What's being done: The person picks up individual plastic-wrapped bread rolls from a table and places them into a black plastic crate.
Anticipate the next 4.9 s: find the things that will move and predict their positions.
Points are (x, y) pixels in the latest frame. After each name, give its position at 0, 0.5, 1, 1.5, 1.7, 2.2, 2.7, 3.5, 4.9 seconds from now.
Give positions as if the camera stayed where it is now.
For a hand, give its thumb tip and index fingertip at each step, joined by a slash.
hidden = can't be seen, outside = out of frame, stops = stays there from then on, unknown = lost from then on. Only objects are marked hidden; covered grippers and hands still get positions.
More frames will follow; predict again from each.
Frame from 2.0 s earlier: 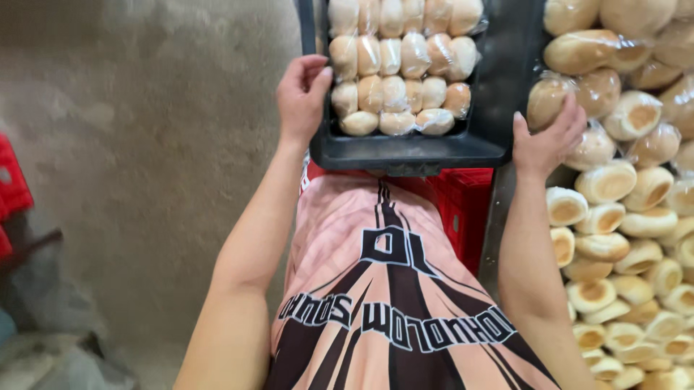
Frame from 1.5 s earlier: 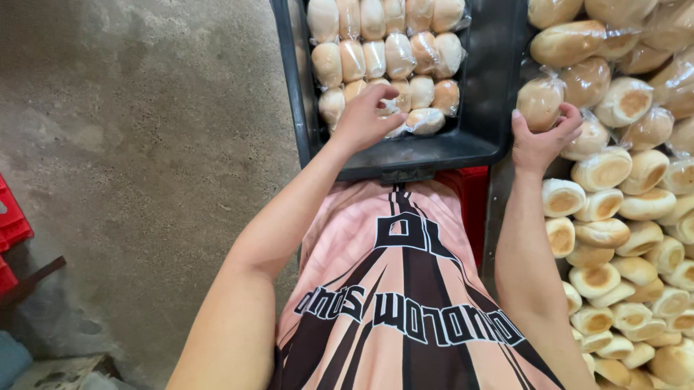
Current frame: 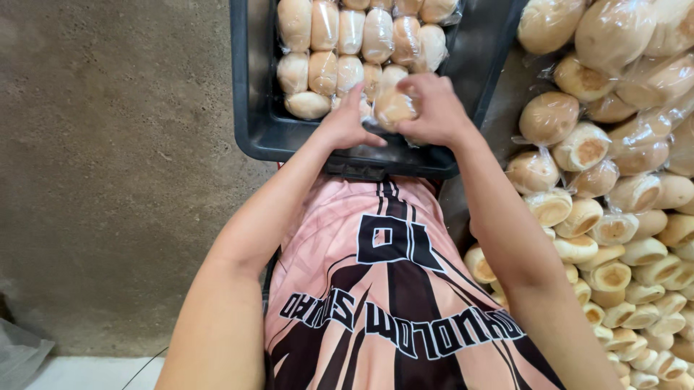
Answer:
plastic-wrapped bread roll: (395, 107) (402, 122) stops
plastic-wrapped bread roll: (549, 117) (544, 105) (461, 87) (372, 117) (376, 118) (372, 114) (367, 111) stops
plastic-wrapped bread roll: (532, 171) (532, 171) (532, 171) (532, 171) (532, 171) (508, 174) (494, 141) (294, 97) (278, 77)
plastic-wrapped bread roll: (581, 146) (581, 146) (581, 146) (581, 146) (581, 146) (581, 146) (581, 146) (479, 137) outside
left hand: (389, 143)/(377, 96) (414, 110)/(383, 99) (389, 117)/(362, 78) (384, 114)/(362, 94) (384, 115)/(371, 82) (422, 130)/(415, 84) (485, 161)/(478, 119) (307, 97)/(282, 50) (321, 122)/(322, 93)
right hand: (402, 125)/(402, 87) (551, 102)/(601, 84) (458, 128)/(488, 74) (462, 91)/(467, 71) (563, 150)/(584, 143) (481, 182)/(520, 157) (506, 174)/(510, 164) (500, 134)/(515, 100) outside

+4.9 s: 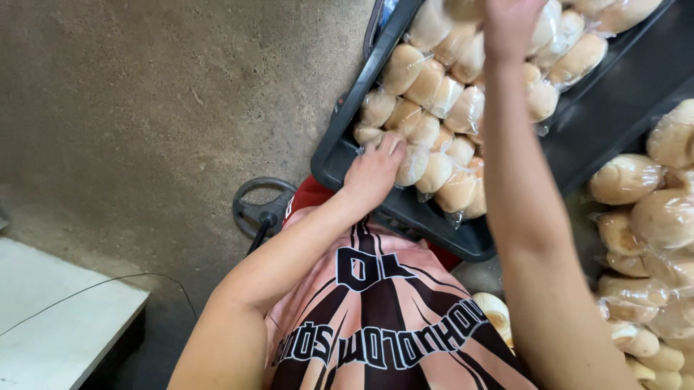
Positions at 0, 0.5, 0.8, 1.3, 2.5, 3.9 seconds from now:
plastic-wrapped bread roll: (475, 197) (474, 195) (474, 193) (473, 190) (454, 179) (454, 179)
plastic-wrapped bread roll: (455, 191) (455, 186) (455, 184) (446, 192) (441, 184) (441, 184)
plastic-wrapped bread roll: (627, 179) (627, 179) (627, 179) (627, 179) (454, 148) (480, 143)
plastic-wrapped bread roll: (666, 219) (666, 219) (666, 219) (666, 219) (608, 154) (466, 135)
left hand: (389, 172)/(400, 146) (399, 151)/(400, 136) (411, 175)/(433, 142) (413, 210)/(434, 165) (487, 169)/(485, 140) (484, 166)/(486, 118)
right hand: outside (403, 109)/(407, 99) (452, 168)/(463, 150) (428, 209)/(450, 176) (629, 173)/(612, 173) (556, 177)/(563, 172)

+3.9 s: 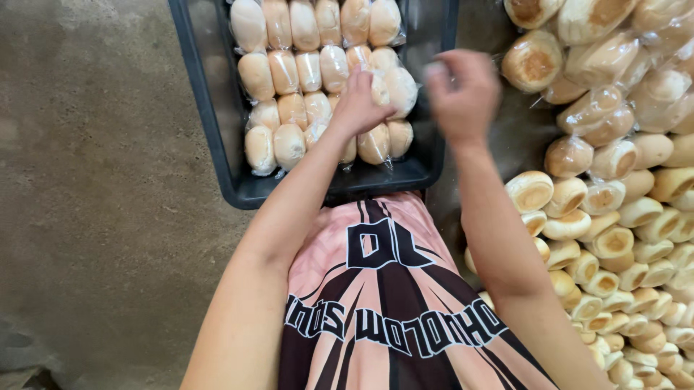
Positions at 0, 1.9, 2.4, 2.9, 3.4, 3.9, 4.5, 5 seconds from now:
plastic-wrapped bread roll: (399, 92) (399, 92) (399, 92) (399, 92) (399, 92) (399, 92) (394, 86) (386, 84)
plastic-wrapped bread roll: (376, 89) hidden (359, 90) stops
plastic-wrapped bread roll: (532, 61) (329, 97) (341, 95) (329, 94) stops
plastic-wrapped bread roll: hidden outside outside (294, 73) (283, 84) (282, 89) (282, 96) (277, 95)
plastic-wrapped bread roll: hidden hidden hidden hidden (444, 26) (249, 99) (246, 94) (244, 92)
left hand: (397, 107)/(373, 64) (335, 104)/(310, 74) (357, 116)/(322, 67) (319, 95)/(282, 51) (299, 92)/(263, 56) (280, 149)/(262, 133) (279, 81)/(264, 79) (277, 81)/(271, 56)
right hand: (441, 79)/(448, 71) (347, 118)/(353, 98) outside (462, 34)/(473, 16) (421, 51)/(453, 12) (264, 105)/(236, 92) (329, 109)/(336, 74) (518, 49)/(520, 47)

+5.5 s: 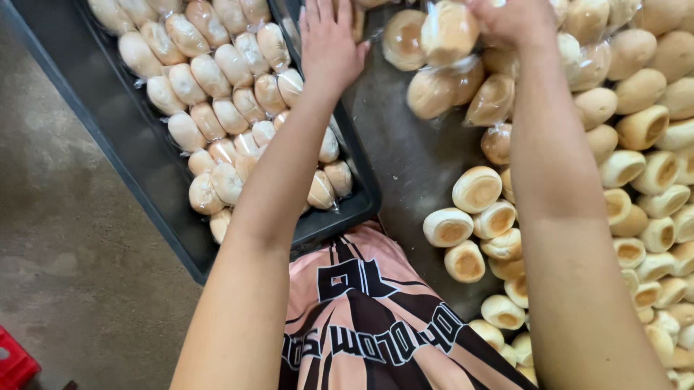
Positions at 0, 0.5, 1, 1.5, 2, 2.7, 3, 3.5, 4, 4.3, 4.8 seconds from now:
plastic-wrapped bread roll: (352, 19) (387, 82) (259, 119) (266, 95) (298, 83) (293, 76) (251, 85) (264, 86) (262, 79) (280, 94) (280, 94)
plastic-wrapped bread roll: hidden (593, 27) (374, 143) (325, 179) (293, 148) (308, 155) (297, 114) (303, 88) stops
plastic-wrapped bread roll: hidden (404, 122) (404, 122) (404, 122) (404, 122) (404, 122) (404, 122) (404, 122) (412, 105) (394, 132) (326, 199)
left hand: (369, 43)/(343, 0) (393, 95)/(372, 53) (250, 131)/(233, 107) (264, 105)/(244, 102) (254, 80)/(280, 84) (304, 91)/(271, 65) (260, 95)/(228, 74) (286, 88)/(259, 73) (297, 74)/(268, 50) (376, 145)/(355, 103) (319, 184)/(326, 168)
right hand: (469, 17)/(499, 13) (614, 35)/(570, 18) (424, 125)/(374, 107) (317, 164)/(305, 148) (290, 149)/(304, 134) (292, 159)/(311, 129) (280, 133)/(303, 105) (327, 148)/(329, 135) (397, 121)/(422, 83) (384, 142)/(411, 114) (355, 207)/(349, 188)

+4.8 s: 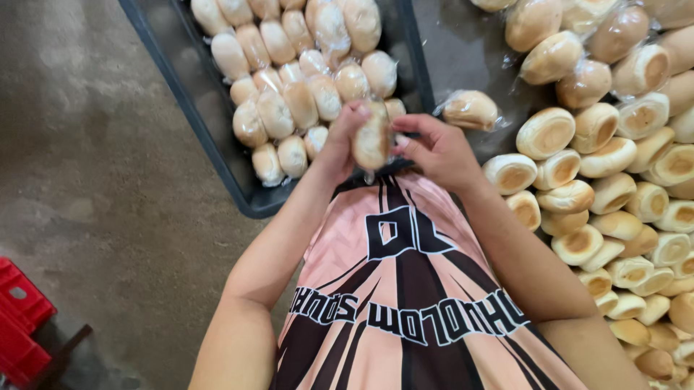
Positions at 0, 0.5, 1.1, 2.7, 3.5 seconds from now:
plastic-wrapped bread roll: (370, 135) (278, 127) (257, 127) (263, 42) hidden
plastic-wrapped bread roll: (471, 109) (449, 97) (444, 70) (300, 51) (279, 42)
left hand: (366, 116)/(371, 103) (227, 118)/(268, 93) (258, 119)/(252, 96) (284, 44)/(249, 32) (281, 49)/(244, 39)
right hand: (404, 141)/(398, 122) (458, 104)/(488, 73) (431, 89)/(470, 54) (288, 41)/(302, 32) (453, 4)/outside

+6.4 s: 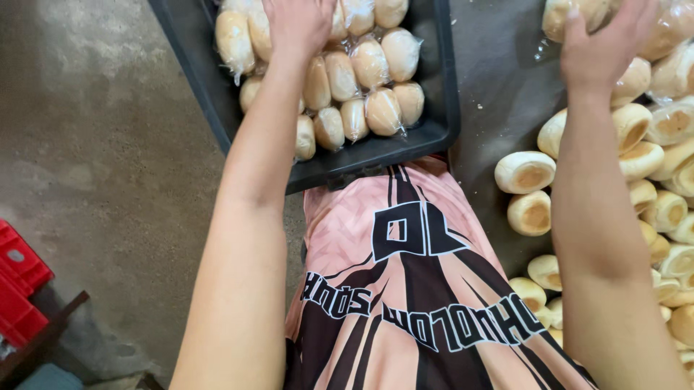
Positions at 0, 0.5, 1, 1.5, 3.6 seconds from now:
plastic-wrapped bread roll: (573, 16) (531, 34) (519, 53) (323, 12) hidden
plastic-wrapped bread roll: hidden hidden (631, 8) (446, 59) hidden
right hand: (578, 29)/(610, 2) (517, 38)/(566, 23) (598, 9)/(635, 2) (489, 53)/(452, 32) outside

